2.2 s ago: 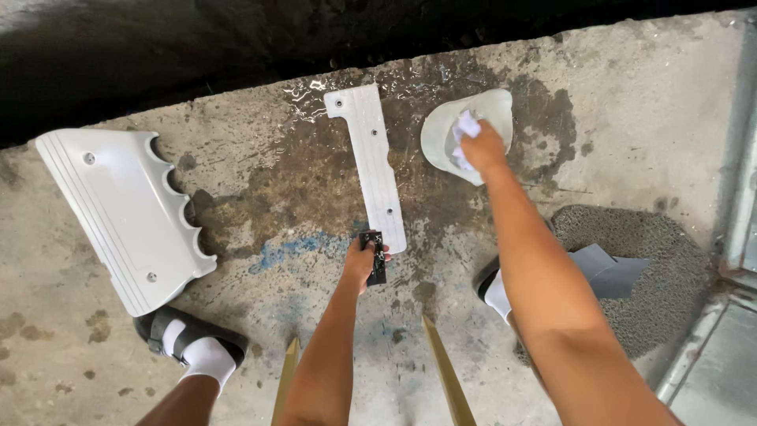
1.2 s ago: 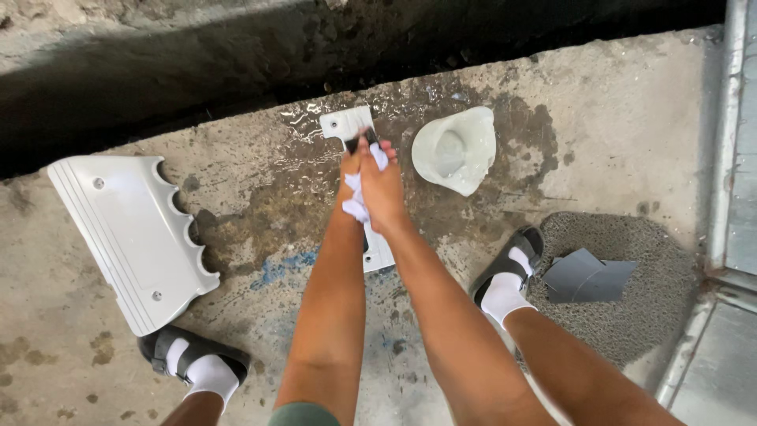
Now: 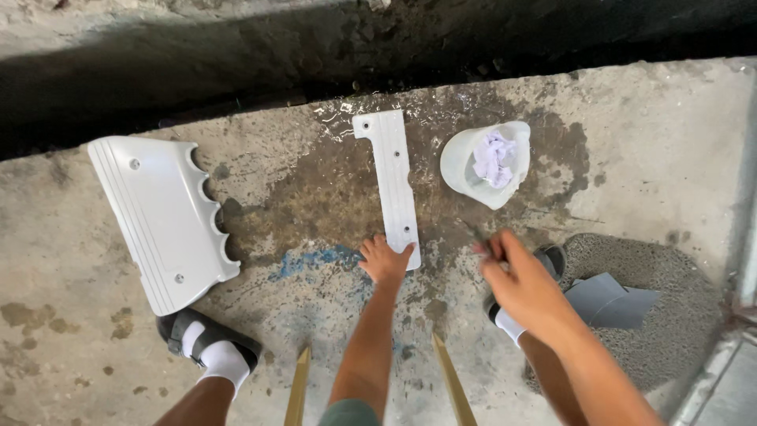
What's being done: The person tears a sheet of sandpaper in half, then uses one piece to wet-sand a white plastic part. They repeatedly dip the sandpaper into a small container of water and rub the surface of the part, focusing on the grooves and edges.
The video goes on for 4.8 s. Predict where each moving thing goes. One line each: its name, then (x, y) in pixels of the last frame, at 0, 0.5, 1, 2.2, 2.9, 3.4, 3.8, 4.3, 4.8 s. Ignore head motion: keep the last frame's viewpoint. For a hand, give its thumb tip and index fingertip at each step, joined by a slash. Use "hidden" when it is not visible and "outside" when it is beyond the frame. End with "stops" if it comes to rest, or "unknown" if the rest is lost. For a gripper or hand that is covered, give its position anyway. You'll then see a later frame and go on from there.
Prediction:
long narrow white plastic cover: (394, 187) (405, 203) (363, 176) (238, 188) (282, 190) (304, 194) (286, 193) (267, 180) (309, 191)
black piece of sandpaper: (483, 241) (502, 226) (428, 222) (401, 309) (441, 246) (456, 240) (408, 316) (415, 294) (418, 264)
left hand: (419, 238)/(381, 227) (425, 235)/(419, 228) (371, 295)/(368, 243) (263, 198)/(264, 156) (295, 199)/(287, 167) (316, 203)/(311, 173) (301, 196)/(299, 167) (285, 187)/(283, 160) (332, 204)/(327, 180)
right hand: (481, 253)/(481, 242) (492, 246)/(515, 245) (399, 247)/(399, 216) (386, 329)/(416, 278) (423, 257)/(448, 223) (422, 254)/(456, 215) (411, 281)/(443, 243) (406, 308)/(423, 272) (401, 268)/(424, 231)

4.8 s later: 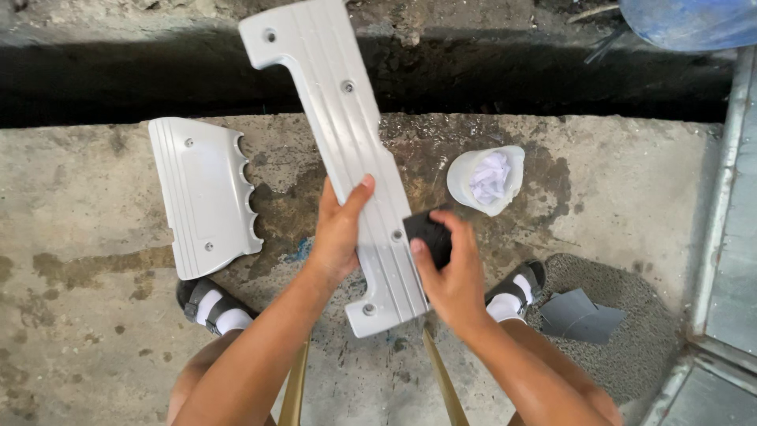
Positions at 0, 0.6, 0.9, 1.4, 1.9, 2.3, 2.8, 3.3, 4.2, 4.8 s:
long narrow white plastic cover: (356, 169) (369, 182) (381, 191) (394, 195) (400, 201) (398, 196) (370, 178) (393, 199) (372, 180) (391, 162)
black piece of sandpaper: (431, 240) (430, 229) (431, 233) (471, 204) (447, 207) (448, 207) (427, 224) (447, 202) (429, 224) (428, 216)
left hand: (369, 183)/(363, 168) (383, 204)/(375, 183) (397, 216)/(391, 198) (398, 218)/(393, 196) (405, 222)/(397, 199) (402, 217)/(395, 194) (387, 212)/(379, 190) (398, 222)/(391, 201) (386, 207)/(376, 187) (381, 188)/(359, 138)
right hand: (417, 242)/(437, 215) (421, 226)/(441, 201) (432, 215)/(455, 190) (449, 213)/(472, 189) (427, 209)/(450, 186) (427, 208)/(452, 185) (418, 212)/(442, 188) (424, 211)/(450, 188) (415, 214)/(441, 190) (416, 212)/(449, 184)

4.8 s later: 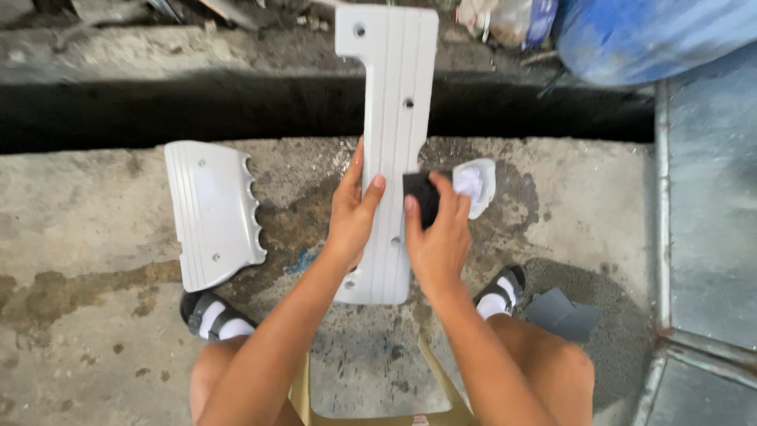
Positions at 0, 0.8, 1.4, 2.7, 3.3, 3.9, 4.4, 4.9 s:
long narrow white plastic cover: (390, 160) (358, 174) (361, 168) (360, 167) (369, 172) stops
black piece of sandpaper: (422, 201) (409, 209) (410, 216) (409, 249) (418, 204) (425, 172) (427, 195) (421, 174)
left hand: (383, 179)/(362, 143) (367, 179)/(339, 173) (372, 169)/(347, 167) (371, 167)/(347, 165) (381, 173)/(357, 171) (385, 175)/(361, 171) (387, 176)/(363, 174) (381, 173)/(358, 169)
right hand: (413, 198)/(438, 174) (389, 230)/(388, 193) (387, 212)/(388, 179) (390, 232)/(390, 202) (399, 211)/(398, 180) (402, 198)/(403, 169) (405, 182)/(406, 150) (400, 203)/(400, 174)

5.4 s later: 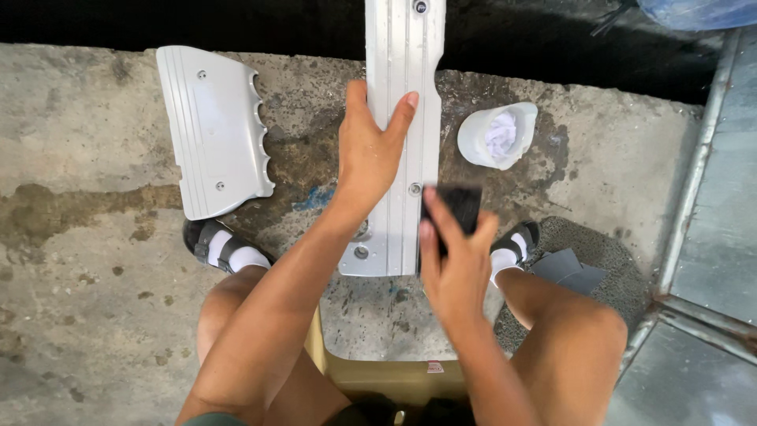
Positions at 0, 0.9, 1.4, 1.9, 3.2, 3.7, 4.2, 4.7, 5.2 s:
long narrow white plastic cover: (402, 99) (414, 111) (417, 116) (426, 122) (419, 119) (430, 120) (413, 112) (413, 111) (406, 107)
black piece of sandpaper: (451, 222) (465, 168) (460, 211) (494, 120) (467, 241) (473, 194) (460, 250) (465, 207) (460, 250)
left hand: (416, 98)/(387, 94) (421, 108)/(395, 106) (425, 109)/(397, 106) (433, 116)/(407, 112) (439, 126)/(400, 108) (442, 122)/(406, 105) (431, 118)/(398, 103) (428, 111)/(393, 97) (427, 111)/(392, 95)
right hand: (431, 206)/(433, 172) (436, 193)/(439, 161) (439, 193)/(442, 160) (476, 130)/(483, 97) (443, 230)/(451, 200) (447, 217)/(452, 187) (437, 231)/(441, 199) stops

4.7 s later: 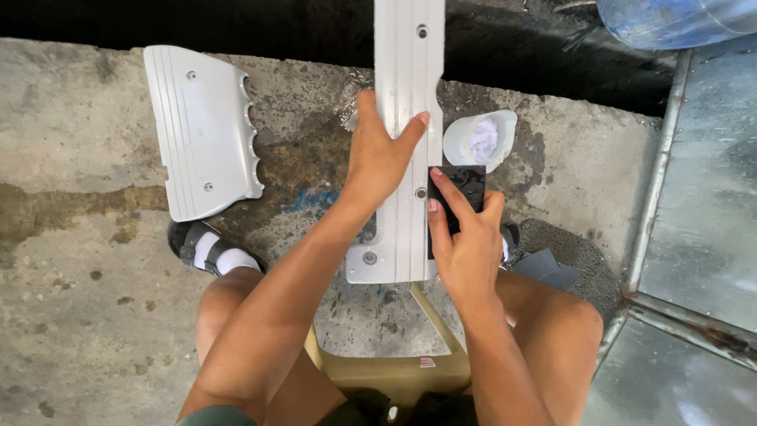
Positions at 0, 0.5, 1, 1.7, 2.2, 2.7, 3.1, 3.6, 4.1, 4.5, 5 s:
long narrow white plastic cover: (407, 112) (400, 109) (397, 105) (392, 100) (403, 108) (397, 102) (413, 109) (410, 109) (409, 104) stops
black piece of sandpaper: (457, 204) (452, 245) (453, 218) (450, 250) (458, 222) (455, 258) (463, 226) (456, 257) (456, 235) (452, 256) (461, 218)
left hand: (422, 113)/(387, 99) (420, 113)/(386, 97) (415, 107)/(381, 95) (411, 100)/(377, 91) (417, 102)/(382, 90) (416, 102)/(382, 91) (427, 109)/(393, 97) (430, 111)/(396, 98) (429, 107)/(394, 92) (425, 103)/(389, 89) (423, 100)/(388, 86)
right hand: (431, 224)/(435, 196) (430, 230)/(434, 199) (427, 233)/(432, 202) (427, 240)/(433, 210) (431, 242)/(433, 213) (433, 244)/(439, 213) (435, 238)/(440, 208) (433, 246)/(439, 215) (432, 243)/(438, 213) (431, 242)/(437, 211) (432, 235)/(437, 205)

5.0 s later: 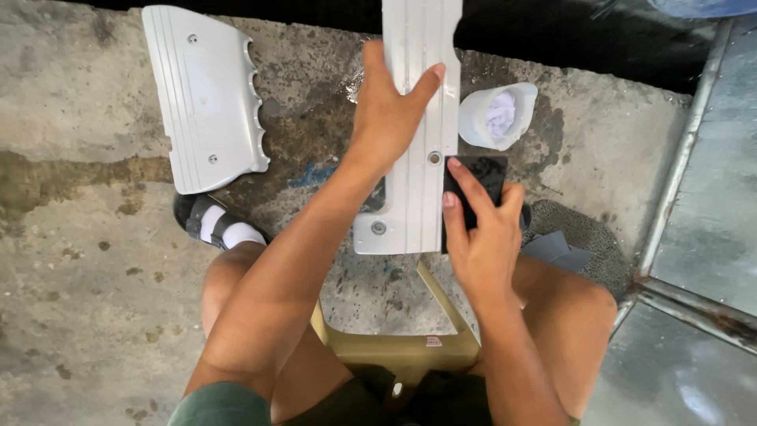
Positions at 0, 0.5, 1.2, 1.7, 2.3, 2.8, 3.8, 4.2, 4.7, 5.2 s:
long narrow white plastic cover: (421, 71) (414, 66) (419, 75) (417, 73) (441, 65) (444, 65) (328, 20) (339, 20) (412, 64) (426, 25)
black piece of sandpaper: (474, 196) (463, 237) (482, 237) (492, 231) (520, 179) (493, 154) (452, 168) (441, 171) (466, 191) (475, 161)
left hand: (439, 68)/(401, 52) (432, 66)/(397, 53) (437, 69)/(406, 59) (437, 71)/(399, 54) (454, 88)/(419, 39) (452, 70)/(425, 41) (348, 40)/(303, 3) (354, 48)/(316, 1) (420, 84)/(389, 55) (439, 133)/(382, 69)
right hand: (443, 214)/(450, 182) (445, 216)/(451, 184) (515, 230)/(479, 196) (527, 226)/(484, 196) (496, 203)/(520, 122) (516, 177)/(456, 114) (634, 18)/outside (439, 154)/(418, 153) (448, 192)/(446, 170) (443, 162)/(451, 140)

